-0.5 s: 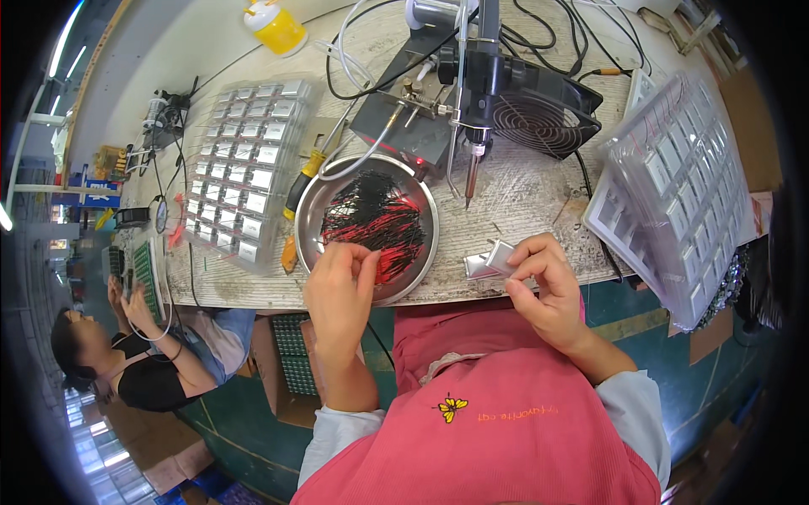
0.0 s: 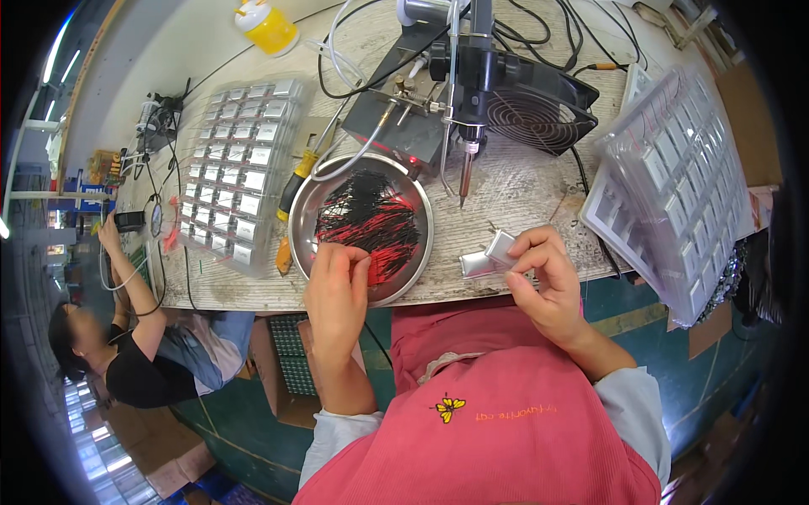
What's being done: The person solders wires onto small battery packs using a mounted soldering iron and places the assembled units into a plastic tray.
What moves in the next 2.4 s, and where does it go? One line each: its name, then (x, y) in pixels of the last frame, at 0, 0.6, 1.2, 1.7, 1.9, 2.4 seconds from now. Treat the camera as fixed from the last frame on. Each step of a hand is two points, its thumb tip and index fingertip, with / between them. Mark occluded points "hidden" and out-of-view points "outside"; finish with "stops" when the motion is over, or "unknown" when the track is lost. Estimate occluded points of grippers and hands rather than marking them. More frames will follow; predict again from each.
small silver battery pack: (502, 247) (504, 246) (509, 240) (506, 225) (500, 217) (480, 200)
short thin red wire: hidden hidden hidden (394, 237) (416, 227) (442, 214)
left hand: (367, 263)/(361, 259) (366, 263)/(363, 259) (358, 257)/(358, 245) (383, 248)/(382, 238) (403, 242)/(403, 231) (431, 222)/(425, 217)
right hand: (505, 281)/(516, 272) (508, 275)/(520, 266) (512, 261)/(524, 254) (509, 243)/(521, 240) (502, 235)/(514, 231) (482, 220)/(495, 216)

